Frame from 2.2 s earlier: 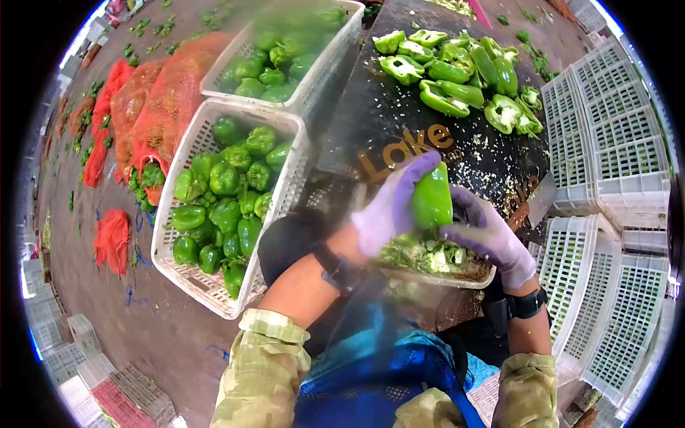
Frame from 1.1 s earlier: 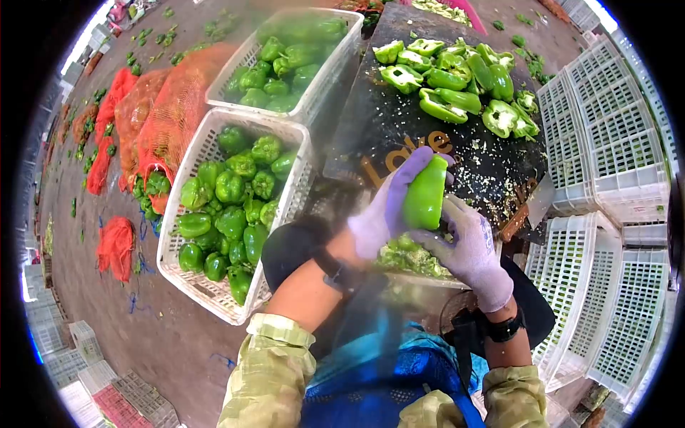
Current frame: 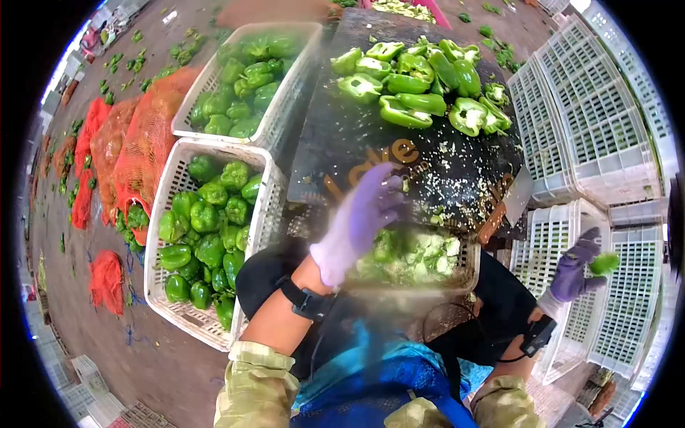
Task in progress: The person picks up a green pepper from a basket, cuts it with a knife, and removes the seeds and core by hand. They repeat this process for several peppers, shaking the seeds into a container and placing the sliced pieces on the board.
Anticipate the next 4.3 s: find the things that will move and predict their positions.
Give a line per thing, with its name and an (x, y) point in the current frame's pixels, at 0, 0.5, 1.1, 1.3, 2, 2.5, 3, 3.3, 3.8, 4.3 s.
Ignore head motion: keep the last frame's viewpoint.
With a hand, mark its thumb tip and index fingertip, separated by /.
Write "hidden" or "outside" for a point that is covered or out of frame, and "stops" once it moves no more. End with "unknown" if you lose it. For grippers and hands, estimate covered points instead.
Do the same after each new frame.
green pepper half: (405, 114) (392, 111) (382, 194) (386, 206) (387, 207) (430, 210) (584, 292) hidden hidden hidden
green pepper half: (423, 103) (423, 103) (423, 103) (423, 103) (423, 103) (423, 103) (423, 103) (418, 129) (432, 117) (390, 207)
left hand: (377, 177)/(390, 168) (351, 160)/(363, 150) (375, 168)/(402, 171) (410, 232)/(406, 178) (371, 171)/(407, 181) (417, 207)/(424, 175) (366, 167)/(385, 157) (352, 160)/(370, 149) (354, 163)/(368, 148) (380, 168)/(412, 168)
right hand: (604, 277)/(595, 227) (404, 131)/(403, 112) (399, 244)/(388, 202) (397, 251)/(391, 221) (417, 241)/(440, 226) (406, 236)/(419, 198) (582, 232)/(582, 209) (434, 132)/(417, 118) (445, 131)/(437, 104) (435, 210)/(434, 174)

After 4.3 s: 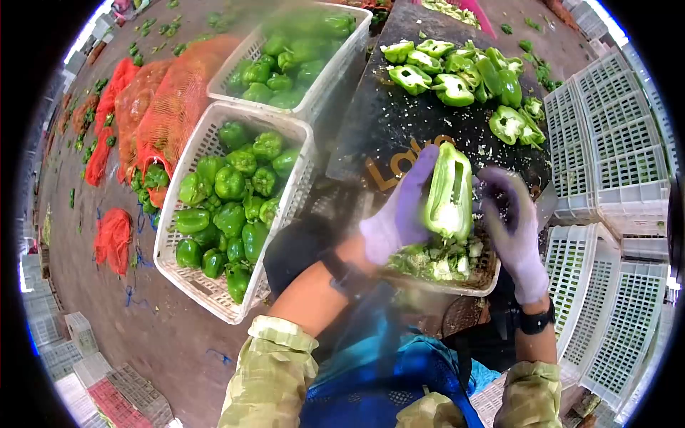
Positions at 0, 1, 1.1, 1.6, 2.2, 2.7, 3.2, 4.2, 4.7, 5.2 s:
green pepper half: (448, 193) (446, 194) (455, 186) (458, 192) (451, 201) (478, 221) (595, 297) hidden hidden hidden
green pepper half: (506, 124) (506, 124) (506, 124) (506, 124) (506, 124) (506, 124) (506, 124) (445, 222) (455, 225) (448, 214)
left hand: (439, 155)/(466, 161) (443, 161)/(460, 167) (456, 174)/(462, 169) (478, 196)/(462, 161) (453, 181)/(440, 156) (461, 189)/(463, 159) (440, 148)/(451, 152) (450, 189)/(444, 175) (460, 186)/(478, 199) (453, 189)/(474, 192)
right hand: (483, 204)/(488, 170) (475, 244)/(496, 213) (458, 223)/(467, 205) (446, 228)/(445, 219) (454, 244)/(471, 205) (499, 231)/(481, 216) (537, 182)/(546, 155) (467, 202)/(466, 177) (472, 200)/(481, 184) (452, 244)/(456, 199)

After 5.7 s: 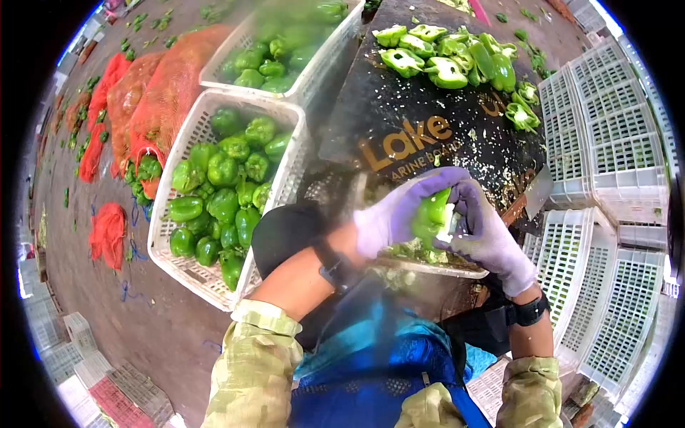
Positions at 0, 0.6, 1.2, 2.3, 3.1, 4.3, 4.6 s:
green pepper half: (432, 214) (428, 182) (437, 191) (512, 216) hidden hidden hidden
green pepper half with stem: (521, 116) (521, 116) (521, 116) (521, 116) (517, 113) (444, 179) (456, 179)
left hand: (449, 174)/(470, 176) (420, 129)/(467, 141) (438, 138)/(474, 153) (480, 178)/(489, 171) (441, 114)/(445, 117) (460, 183)/(457, 150) (454, 201)/(465, 148)
right hand: (431, 239)/(443, 199) (485, 244)/(498, 212) (486, 192)/(485, 188) (546, 231)/(531, 209) (521, 118)/(518, 110) (439, 198)/(437, 174) (471, 193)/(451, 183)

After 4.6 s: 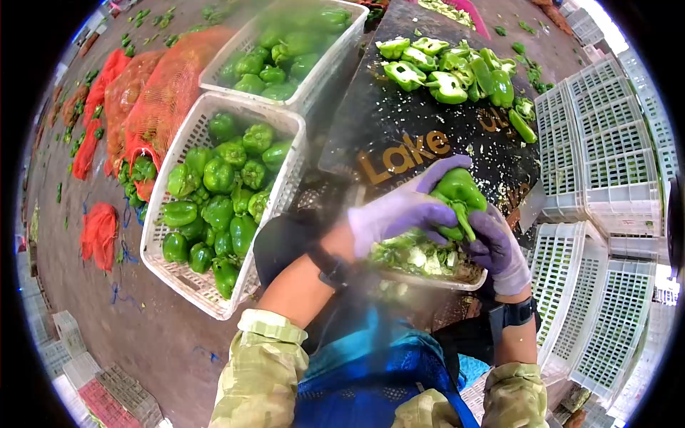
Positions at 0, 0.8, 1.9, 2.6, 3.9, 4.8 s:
green pepper half with stem: (458, 197) (464, 197) (438, 175) (443, 170) (607, 283) hidden
long green pepper half: (522, 126) (522, 126) (522, 126) (522, 126) (522, 126) (509, 134)
left hand: (457, 221)/(467, 167) (472, 225)/(473, 168) (437, 174)/(466, 152) (430, 138)/(470, 159) (440, 154)/(447, 144) (448, 135)/(445, 137)
right hand: (473, 212)/(453, 201) (457, 211)/(464, 196) (490, 227)/(498, 207) (465, 248)/(465, 235) (609, 298)/(609, 261) (513, 139)/(515, 138)

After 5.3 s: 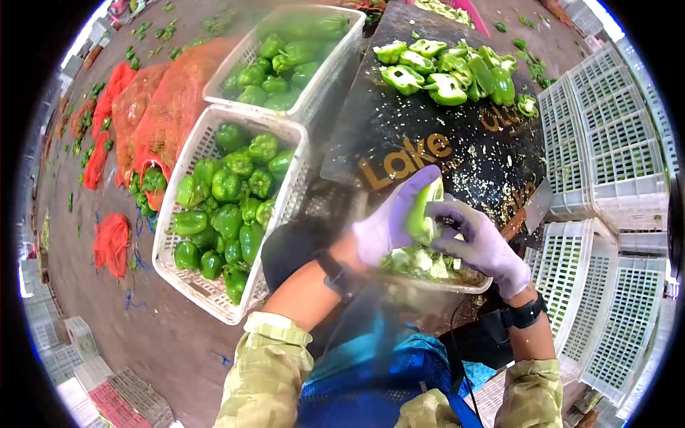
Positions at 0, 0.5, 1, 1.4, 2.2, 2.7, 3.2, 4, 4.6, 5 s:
long green pepper half: (425, 211) (409, 208) (418, 215) (421, 208) (413, 188) (427, 206) (403, 312) hidden hidden hidden
left hand: (430, 170)/(448, 184) (422, 172)/(437, 188) (432, 245)/(444, 182) (440, 187)/(454, 185) (421, 155)/(429, 146) (454, 198)/(454, 158) (422, 180)/(429, 184) (347, 144)/(379, 137) (376, 144)/(393, 147) (388, 145)/(401, 148)
right hand: (437, 249)/(430, 216) (408, 242)/(415, 216) (412, 248)/(417, 221) (420, 244)/(425, 227) (430, 240)/(438, 231) (429, 221)/(426, 222) (425, 198)/(423, 179) (431, 311)/(436, 299) (424, 310)/(427, 306) (416, 313)/(416, 310)

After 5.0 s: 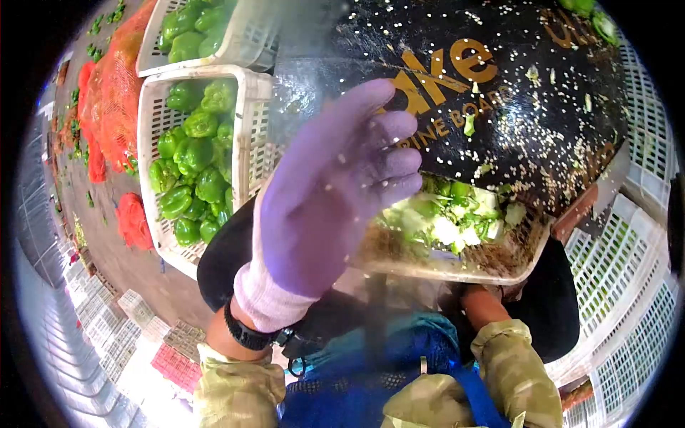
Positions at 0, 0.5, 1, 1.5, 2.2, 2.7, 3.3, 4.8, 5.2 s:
long green pepper half: hidden (397, 335) (339, 414) outside hidden hidden hidden hidden hidden
green pepper half: outside outside outside outside outside outside (407, 263) (313, 370) (379, 249)
left hand: (313, 118)/(374, 92) (286, 158)/(348, 130) (393, 305)/(431, 213) (370, 361)/(432, 208) (188, 79)/outside (182, 35)/outside (380, 190)/(509, 245) (128, 218)/(527, 223) (408, 312)/(435, 58)
right hand: (442, 265)/(443, 258) (445, 316)/(445, 298) (446, 386)/(476, 303) (567, 410)/(596, 313) unknown

